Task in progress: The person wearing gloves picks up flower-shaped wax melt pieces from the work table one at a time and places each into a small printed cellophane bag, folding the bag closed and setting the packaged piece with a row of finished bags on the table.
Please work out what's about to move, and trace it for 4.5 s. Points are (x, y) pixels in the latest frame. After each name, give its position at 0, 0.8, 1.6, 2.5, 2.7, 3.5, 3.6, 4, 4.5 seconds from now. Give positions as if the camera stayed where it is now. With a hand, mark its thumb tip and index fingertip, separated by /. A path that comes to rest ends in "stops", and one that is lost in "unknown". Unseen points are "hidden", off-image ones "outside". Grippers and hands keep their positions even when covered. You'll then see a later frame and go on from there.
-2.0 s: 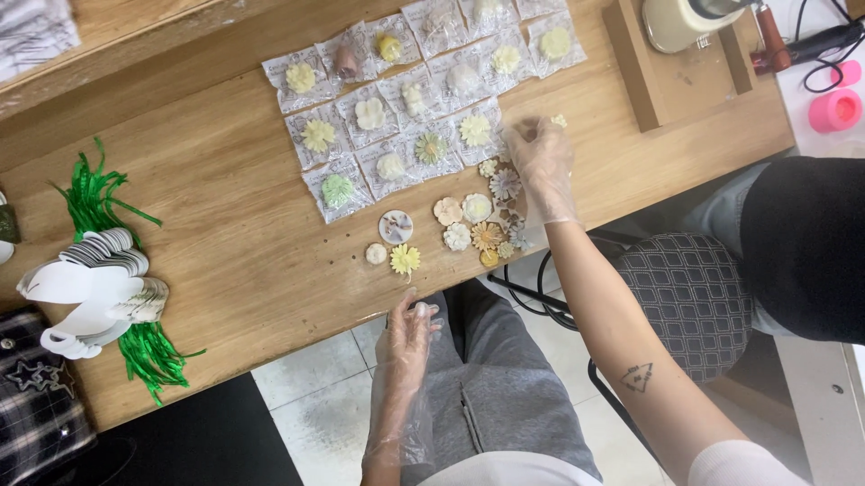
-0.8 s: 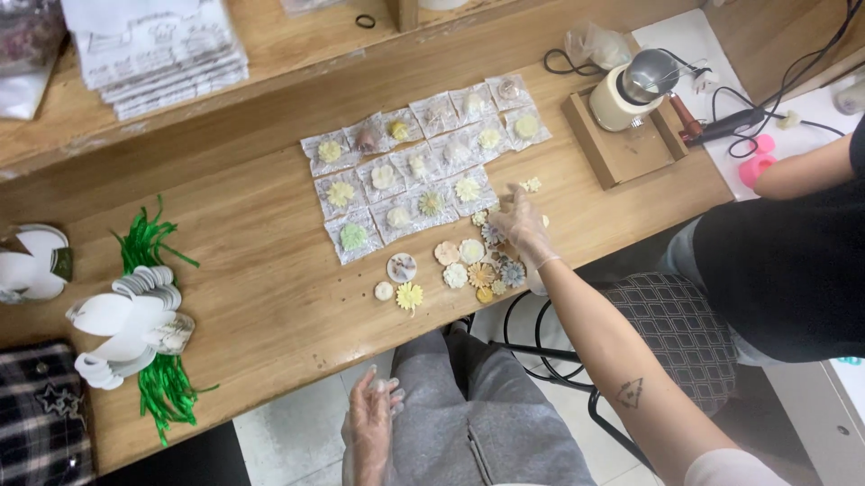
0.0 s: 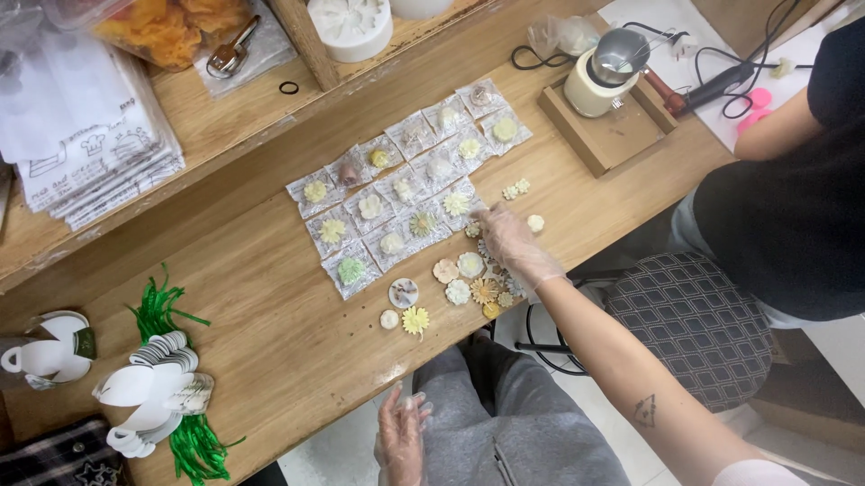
left hand: (411, 405)/(398, 386) (489, 381)/(484, 384) (526, 435)/(525, 435) (198, 417)/(212, 367) (253, 403)/(270, 358) outside/(184, 403) outside/(167, 418) (190, 441)/(219, 359) (186, 209)/(25, 171)
right hand: (488, 228)/(472, 211) (478, 338)/(470, 325) (562, 268)/(545, 260) (509, 288)/(497, 277) (504, 300)/(494, 295) (554, 275)/(540, 238) (599, 294)/(591, 246) (568, 292)/(559, 253) (549, 281)/(535, 248)

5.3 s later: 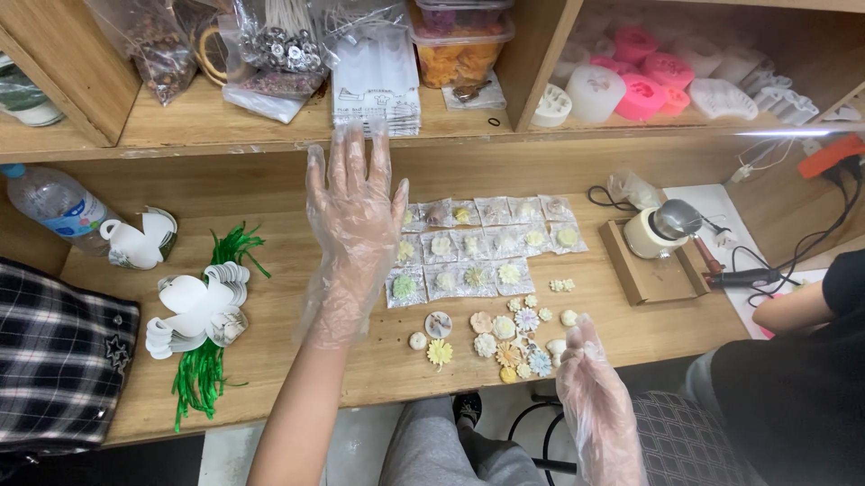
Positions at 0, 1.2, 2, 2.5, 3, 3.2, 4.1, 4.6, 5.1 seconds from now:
small printed cellophane bag: hidden hidden hidden (358, 90) (359, 92) (363, 94) (535, 352) (564, 430) (545, 421)
left hand: (404, 183)/(379, 127) (406, 169)/(369, 121) (406, 184)/(375, 137) (402, 183)/(373, 142) (314, 173)/(347, 137) (324, 178)/(352, 143) (530, 377)/(530, 352) (555, 431)/(544, 431) (525, 411)/(525, 404)
right hand: (590, 352)/(583, 320) (605, 359)/(594, 333) (458, 152)/(442, 131) (378, 120)/(373, 100) (409, 120)/(403, 110) (413, 121)/(403, 107) (561, 397)/(548, 394) (579, 441)/(582, 406) (610, 426)/(592, 422)

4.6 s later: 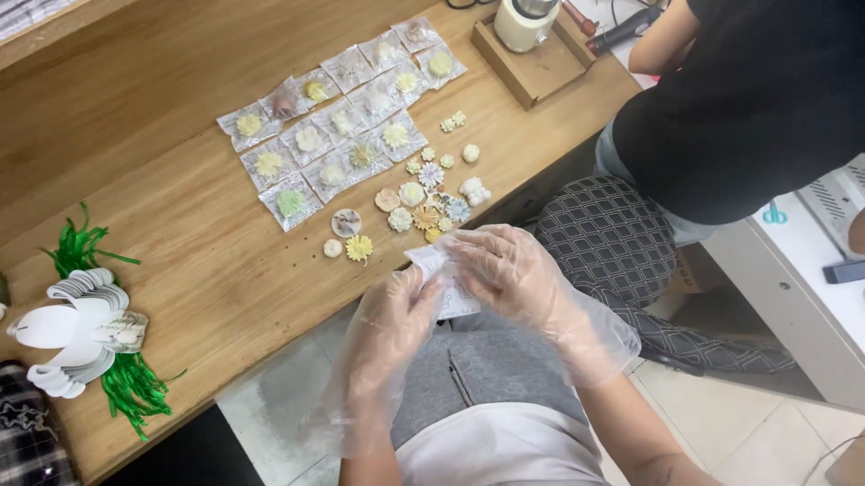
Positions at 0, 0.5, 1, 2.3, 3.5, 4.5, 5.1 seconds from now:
small printed cellophane bag: (446, 274) (431, 274) (428, 274) (462, 234) (442, 189) (430, 213) (430, 223)
left hand: (440, 279)/(435, 283) (408, 274)/(412, 268) (410, 253)/(418, 246) (420, 210)/(415, 194) (459, 235)/(408, 173) (437, 211)/(389, 166) (437, 229)/(383, 182)
right hand: (462, 277)/(448, 244) (488, 248)/(475, 253) (474, 262)/(470, 224) (490, 254)/(487, 249) (473, 246)/(468, 216) (457, 243)/(461, 208) (462, 228)/(468, 207)

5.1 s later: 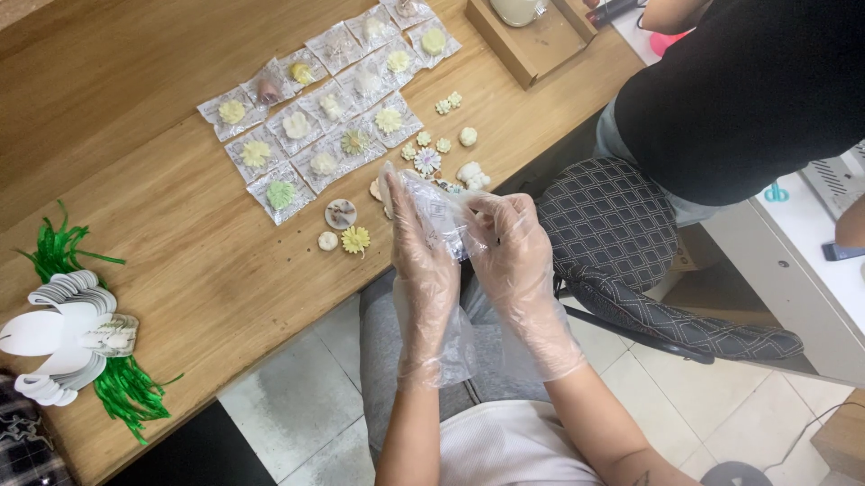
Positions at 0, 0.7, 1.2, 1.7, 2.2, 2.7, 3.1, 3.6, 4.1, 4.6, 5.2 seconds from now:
small printed cellophane bag: (437, 216) (430, 217) (429, 221) (426, 227) (428, 236) (409, 226) (399, 212) (396, 218) (405, 221) (412, 221) (417, 217)
left hand: (443, 222)/(384, 173) (424, 233)/(388, 179) (422, 226)/(398, 184) (443, 241)/(386, 184) (378, 214)/(408, 201) (367, 209)/(386, 184) (350, 205)/(369, 163) (343, 212)/(372, 173) (359, 214)/(385, 171) (370, 227)/(387, 174) (382, 216)/(398, 169)
right hand: (471, 221)/(479, 198) (462, 218)/(465, 204) (457, 233)/(462, 228) (457, 220)/(467, 223) (452, 235)/(464, 231) (432, 242)/(448, 196) (427, 231)/(436, 209) (428, 235)/(442, 225) (431, 228)/(446, 189) (443, 210)/(469, 196) (432, 218)/(459, 193)

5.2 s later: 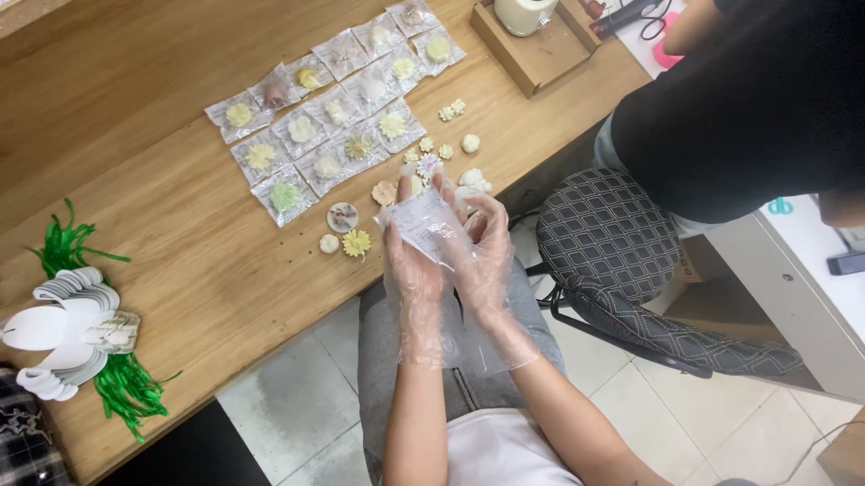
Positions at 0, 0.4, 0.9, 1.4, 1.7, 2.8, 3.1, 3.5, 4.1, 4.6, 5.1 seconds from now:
small printed cellophane bag: (424, 225) (407, 230) (378, 238) (336, 255) (328, 261) (324, 255) (332, 248) (306, 260) (295, 273) (299, 272) (255, 301)
left hand: (389, 224)/(406, 177) (359, 216)/(394, 198) (332, 234)/(361, 212) (286, 264)/(314, 234) (279, 267)/(309, 239) (278, 267)/(303, 237) (284, 253)/(315, 220) (263, 266)/(290, 236) (250, 284)/(277, 248) (253, 281)/(278, 251) (210, 322)/(235, 276)
right hand: (439, 227)/(466, 202) (441, 234)/(465, 206) (452, 228)/(470, 210) (464, 248)/(470, 234) (467, 248)/(472, 231) (705, 34)/(701, 5) (582, 228)/(573, 216) outside (564, 177)/(555, 178) (550, 191)/(544, 185) (595, 111)/(574, 57)

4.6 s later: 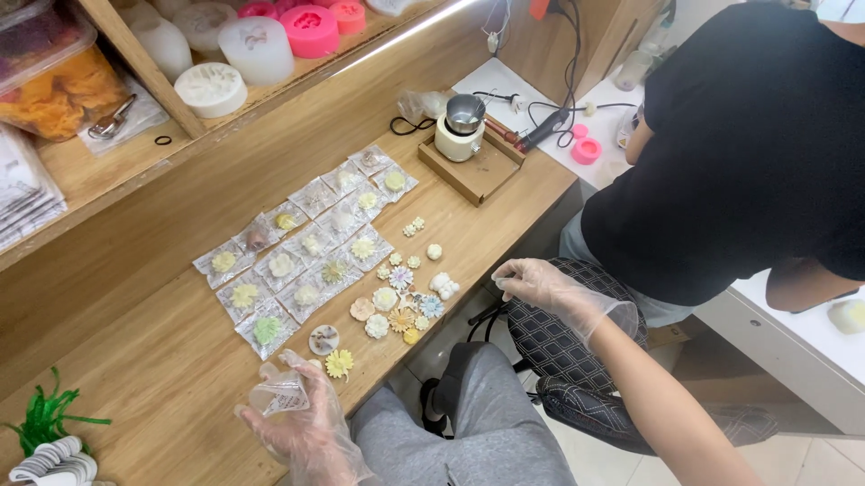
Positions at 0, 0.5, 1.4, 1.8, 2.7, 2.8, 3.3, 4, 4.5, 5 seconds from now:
small printed cellophane bag: (281, 393) (238, 430) (244, 421) (250, 415) (245, 395) (251, 388) (269, 377) (267, 382) (255, 380) (258, 376)
yellow daisy-shaped wax melt: (338, 363) (338, 363) (335, 355) (336, 364) (337, 393) (334, 408) (297, 425) (299, 413) (294, 386) (287, 388)
left hand: (235, 409)/(261, 375) (192, 461)/(218, 407) (187, 455)/(213, 407) (189, 443)/(218, 395) (185, 424)/(214, 378) (187, 415)/(214, 367) (202, 400)/(234, 345) (199, 406)/(229, 349) (181, 416)/(205, 351) (190, 413)/(213, 347)
right hand: (499, 282)/(495, 277) (478, 233)/(452, 199) (337, 367)/(357, 339) (342, 384)/(352, 355) (342, 373)/(340, 372) (343, 381)/(340, 384) (323, 401)/(334, 393) (333, 396)/(330, 395) (338, 386)/(331, 372) (336, 387)/(325, 372)

